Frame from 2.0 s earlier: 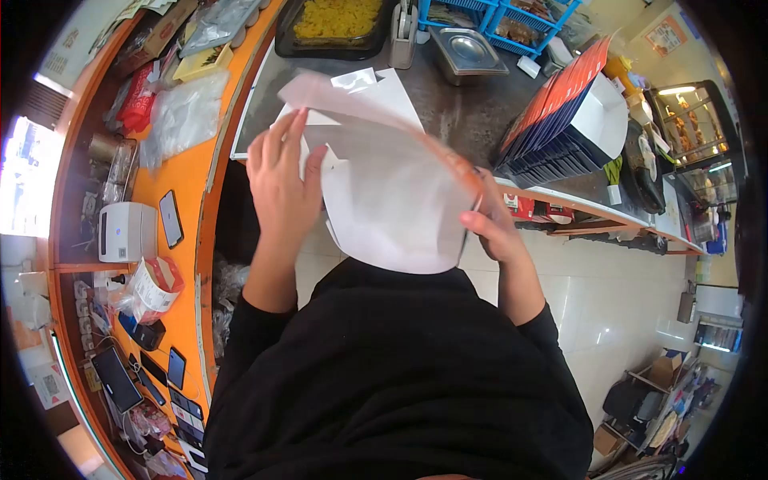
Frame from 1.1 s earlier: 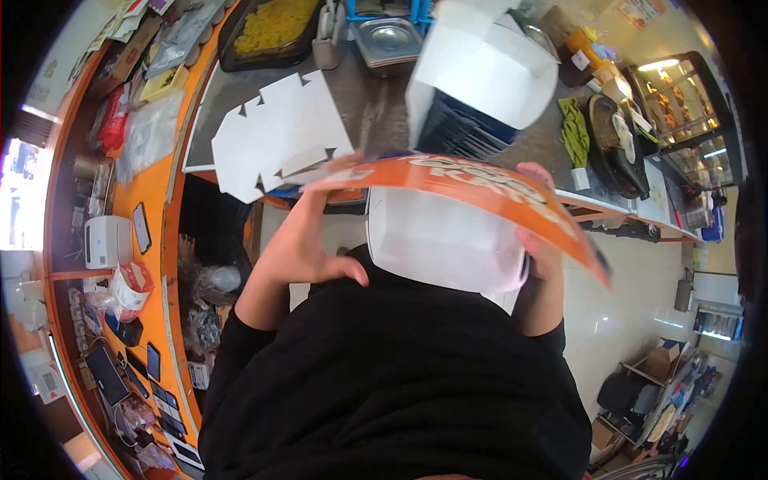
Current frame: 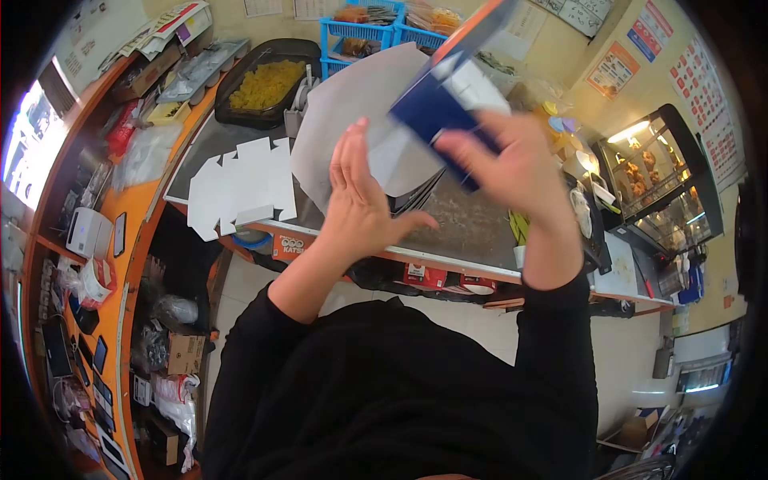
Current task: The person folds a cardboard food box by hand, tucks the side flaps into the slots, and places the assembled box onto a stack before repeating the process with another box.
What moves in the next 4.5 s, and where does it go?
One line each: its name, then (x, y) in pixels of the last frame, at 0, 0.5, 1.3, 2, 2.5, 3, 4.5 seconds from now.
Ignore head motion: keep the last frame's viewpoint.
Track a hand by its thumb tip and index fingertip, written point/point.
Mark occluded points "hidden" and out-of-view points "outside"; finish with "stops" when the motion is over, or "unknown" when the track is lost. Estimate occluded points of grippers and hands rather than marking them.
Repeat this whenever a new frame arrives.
blue and orange cardboard food box: (450, 102) (387, 103) (385, 135) (424, 123) stops
blue and orange cardboard food box: (242, 186) (242, 186) (242, 186) (242, 186) (246, 183) (256, 191) (236, 209)
left hand: (434, 214)/(368, 128) (399, 211)/(389, 195) (380, 212)/(347, 185) (382, 126)/(377, 111) (286, 220)/(281, 181) (270, 235)/(275, 228) (241, 205)/(246, 211)
right hand: (444, 145)/(447, 129) (380, 148)/(386, 135) (425, 84)/(434, 87) (475, 134)/(468, 142) (521, 170)/(506, 160) (289, 231)/(288, 230) (263, 196)/(270, 190)

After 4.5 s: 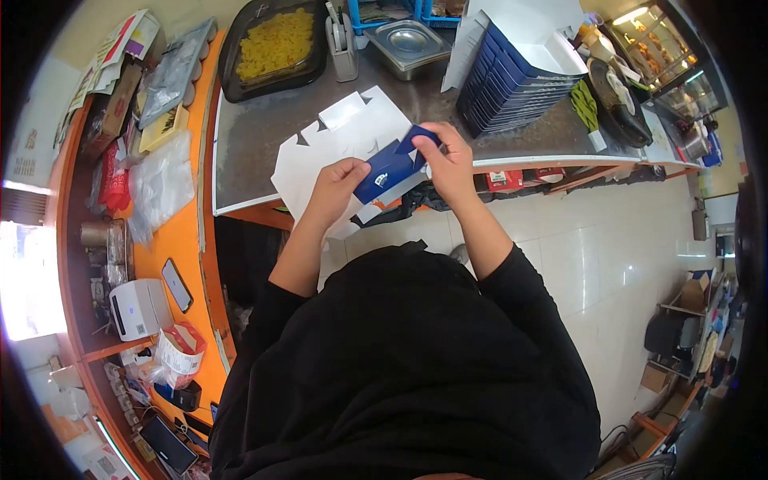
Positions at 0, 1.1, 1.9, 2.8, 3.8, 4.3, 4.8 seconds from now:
blue and orange cardboard food box: (366, 174) (340, 149) (327, 116) (362, 163) (376, 183) (399, 226) (397, 177)
left hand: (367, 166)/(372, 172) (344, 145)/(363, 130) (365, 166)/(387, 159) (380, 197)/(383, 193) (317, 161)/(309, 141) (353, 228)/(346, 233) (386, 263)/(317, 162)
right hand: (413, 143)/(413, 135) (379, 203)/(373, 164) (385, 177)/(388, 137) (401, 190)/(397, 185) (428, 188)/(433, 160) (433, 225)/(439, 187) (490, 154)/(450, 143)

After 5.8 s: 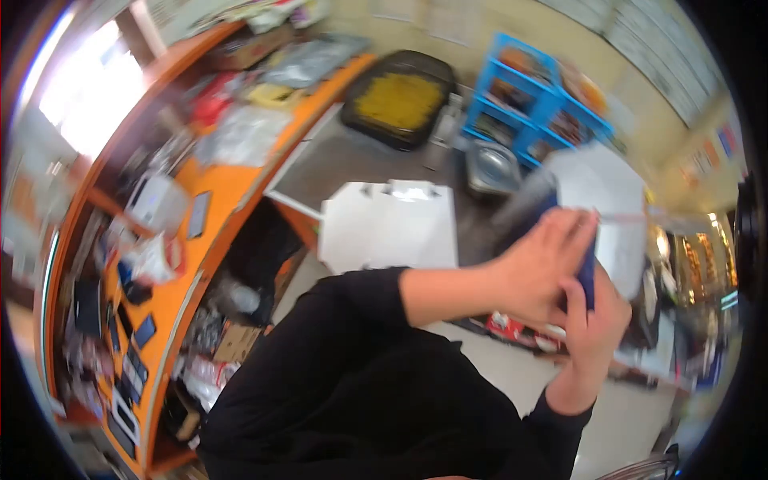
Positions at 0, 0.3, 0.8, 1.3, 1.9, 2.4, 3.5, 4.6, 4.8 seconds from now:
blue and orange cardboard food box: (588, 258) (671, 258) (624, 196) (603, 203) (596, 212) stops
blue and orange cardboard food box: (388, 228) (388, 228) (388, 228) (388, 228) (388, 228) (396, 226) (392, 238) (387, 202) (365, 204)
left hand: (564, 333)/(586, 212) (533, 240)/(560, 215) (564, 253)/(570, 238) (564, 256)/(568, 246) (547, 252)/(558, 239) (414, 281)/(417, 267) (387, 222)/(389, 226) (339, 211)/(350, 193) (349, 212)/(365, 211)
right hand: (566, 278)/(583, 256) (666, 253)/(666, 250) (606, 189)/(609, 189) (576, 221)/(579, 223) (579, 234)/(589, 220) (460, 285)/(457, 277) (411, 221)/(415, 220) (364, 295)/(361, 240) (356, 288)/(367, 226)

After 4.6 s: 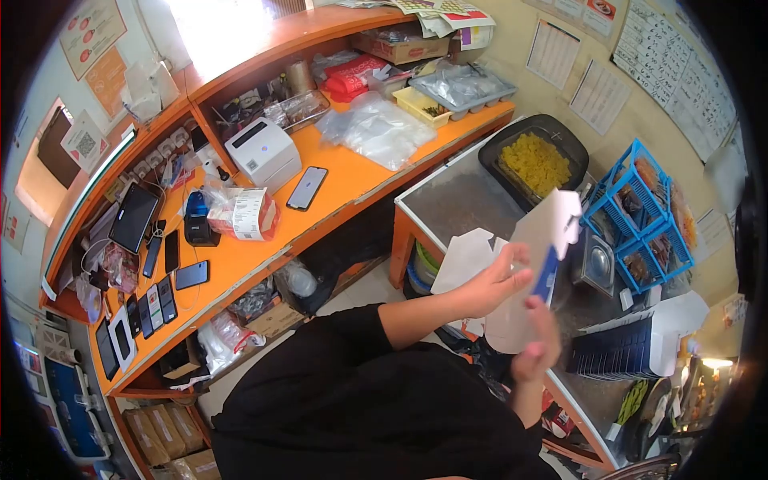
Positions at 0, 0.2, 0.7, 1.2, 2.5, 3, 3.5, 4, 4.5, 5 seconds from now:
blue and orange cardboard food box: (534, 270) (513, 262) (495, 247) (523, 299) (523, 333) (531, 380) (641, 388) (681, 368) (706, 343) (679, 328)
left hand: (528, 273)/(529, 256) (521, 273)/(530, 276) (526, 316)/(519, 313) (502, 312)/(497, 312) (490, 271)/(497, 262) (501, 348)/(493, 345) (575, 421)/(613, 327) (642, 406)/(672, 348) (636, 372)/(650, 356) (637, 367)/(644, 357)
right hand: (530, 356)/(534, 306) (538, 352)/(546, 296) (542, 309)/(557, 285) (550, 301)/(561, 285) (538, 374)/(562, 340) (548, 396)/(560, 376) (625, 452)/(655, 392) (652, 421)/(681, 389) (710, 344)/(706, 336) (658, 344)/(657, 342)

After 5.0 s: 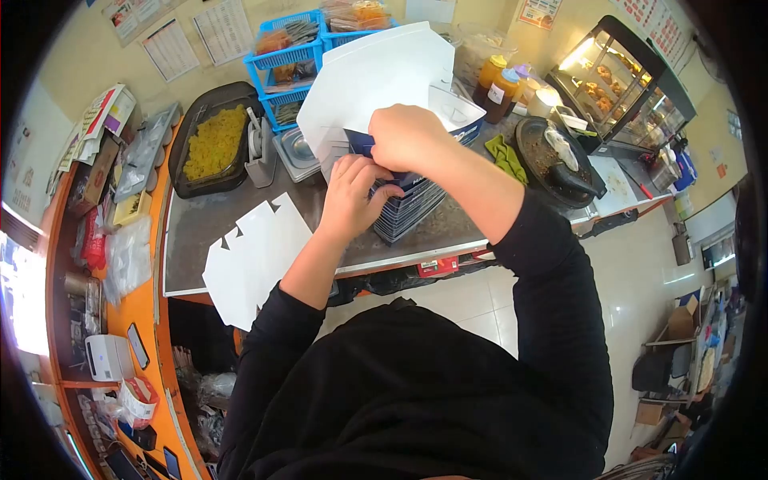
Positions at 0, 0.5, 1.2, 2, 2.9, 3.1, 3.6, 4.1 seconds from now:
blue and orange cardboard food box: (396, 102) (392, 107) (394, 120) stops
blue and orange cardboard food box: (252, 258) (252, 258) (252, 258) (256, 259) (231, 311) (226, 326) (224, 344) (207, 339)
left hand: (396, 192)/(384, 179) (390, 195)/(397, 190) (372, 195)/(372, 182) (295, 295)/(293, 275) (253, 288)/(263, 293) (250, 297)/(261, 304) (249, 315)/(260, 324) (250, 364)/(267, 364)
right hand: (386, 148)/(389, 145) (366, 144)/(386, 155) (346, 180)/(349, 151) (325, 307)/(317, 300) (267, 275)/(270, 271) (247, 293)/(246, 290) (247, 334)/(247, 334) (285, 268)/(285, 239)

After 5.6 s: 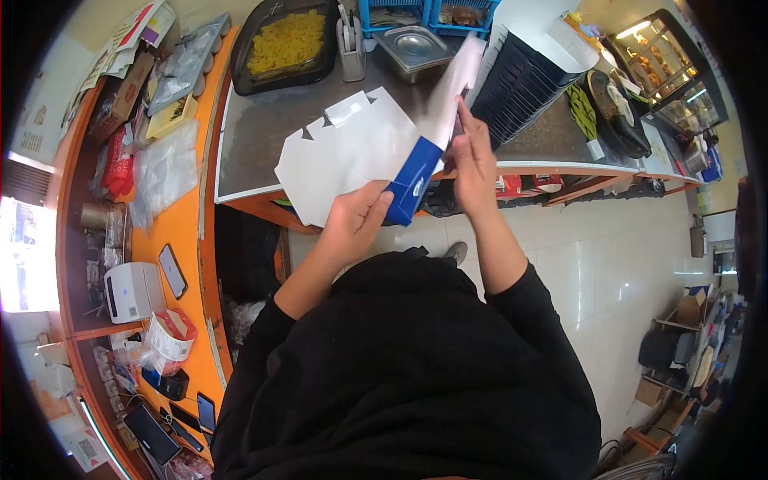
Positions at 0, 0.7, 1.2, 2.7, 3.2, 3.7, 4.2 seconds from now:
blue and orange cardboard food box: (430, 144) (390, 162) (387, 181) (593, 76) (642, 36) (555, 9) (556, 21)
left hand: (390, 196)/(396, 192) (405, 204)/(400, 189) (327, 156)/(320, 130) (560, 164)/(479, 12) (596, 115)/(598, 24) (558, 85)/(552, 66) (548, 84)/(556, 76)
right hand: (458, 134)/(452, 106) (415, 197)/(419, 196) (436, 203)/(444, 158) (667, 151)/(639, 71) (643, 51)/(632, 36) (555, 36)/(550, 27) (538, 38)/(546, 57)

